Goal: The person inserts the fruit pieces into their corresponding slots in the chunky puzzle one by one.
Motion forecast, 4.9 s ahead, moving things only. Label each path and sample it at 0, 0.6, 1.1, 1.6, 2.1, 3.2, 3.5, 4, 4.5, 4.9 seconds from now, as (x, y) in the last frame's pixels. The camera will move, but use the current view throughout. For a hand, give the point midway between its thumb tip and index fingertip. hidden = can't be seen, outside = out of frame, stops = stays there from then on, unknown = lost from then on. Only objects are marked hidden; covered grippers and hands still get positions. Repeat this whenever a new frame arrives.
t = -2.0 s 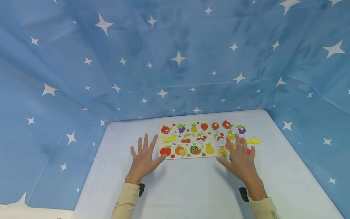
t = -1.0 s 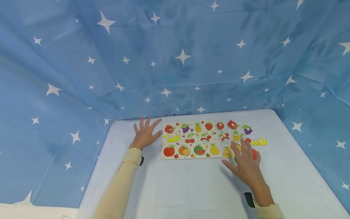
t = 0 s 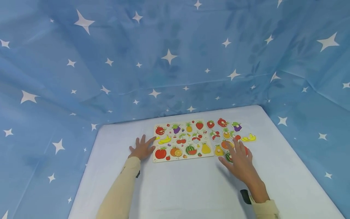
red pomegranate puzzle piece: (223, 123) (223, 123) (223, 123) (221, 122) (221, 122) (187, 125) (175, 127) (162, 132) (158, 131) (158, 131)
right hand: (226, 152) (230, 125) (224, 117) (225, 121) (226, 123) (191, 125) (179, 128) (165, 132) (161, 130) (160, 130)

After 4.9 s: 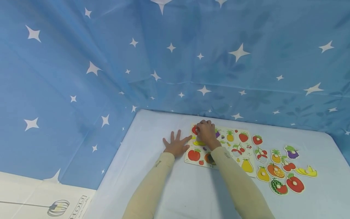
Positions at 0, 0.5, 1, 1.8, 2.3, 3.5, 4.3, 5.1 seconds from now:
purple fruit puzzle piece: (292, 153) (292, 153) (292, 153) (292, 153) (292, 153) (291, 151) (279, 141) (232, 133)
right hand: (199, 130) (200, 128) (213, 128) (242, 136) (270, 143) (299, 153) (284, 143) (237, 133)

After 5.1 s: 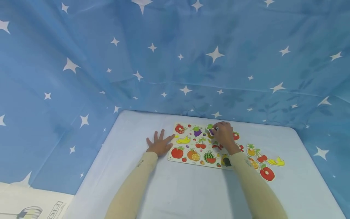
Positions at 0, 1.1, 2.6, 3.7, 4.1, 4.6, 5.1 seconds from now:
purple fruit puzzle piece: (212, 130) (197, 131) stops
pineapple puzzle piece: (252, 150) (252, 150) (252, 150) (252, 150) (252, 150) (250, 147) (237, 139)
right hand: (216, 130) (201, 130) (206, 126) (252, 141) (254, 148) (253, 147) (239, 140)

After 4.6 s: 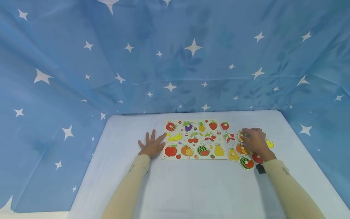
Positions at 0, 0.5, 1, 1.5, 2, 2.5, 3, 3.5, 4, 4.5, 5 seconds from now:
pineapple puzzle piece: (241, 137) (227, 130) (207, 129) (201, 127) stops
strawberry puzzle piece: (225, 125) (225, 125) (225, 125) (225, 125) (225, 125) (225, 125) (225, 125) (225, 126) (224, 124) (213, 125) (212, 125)
right hand: (244, 136) (230, 131) (211, 129) (203, 127) (201, 123) (212, 122) (225, 125) (229, 127) (229, 123) (218, 124) (216, 125)

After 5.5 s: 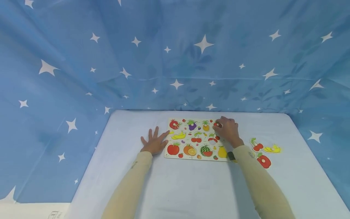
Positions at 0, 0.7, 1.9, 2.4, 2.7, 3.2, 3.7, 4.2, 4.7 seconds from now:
yellow banana puzzle piece: (272, 149) (272, 149) (272, 149) (275, 148) (274, 148) (272, 146) (268, 139) (257, 135) (229, 130)
right hand: (219, 125) (227, 123) (268, 140) (275, 149) (275, 150) (274, 147) (272, 140) (261, 135) (232, 130)

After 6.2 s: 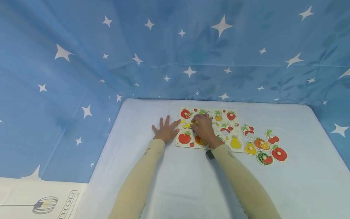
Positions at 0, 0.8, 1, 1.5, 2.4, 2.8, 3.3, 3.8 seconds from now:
right hand: (194, 124) (191, 125) (190, 124) (192, 121) (211, 121) (228, 120) (249, 122) (271, 128)

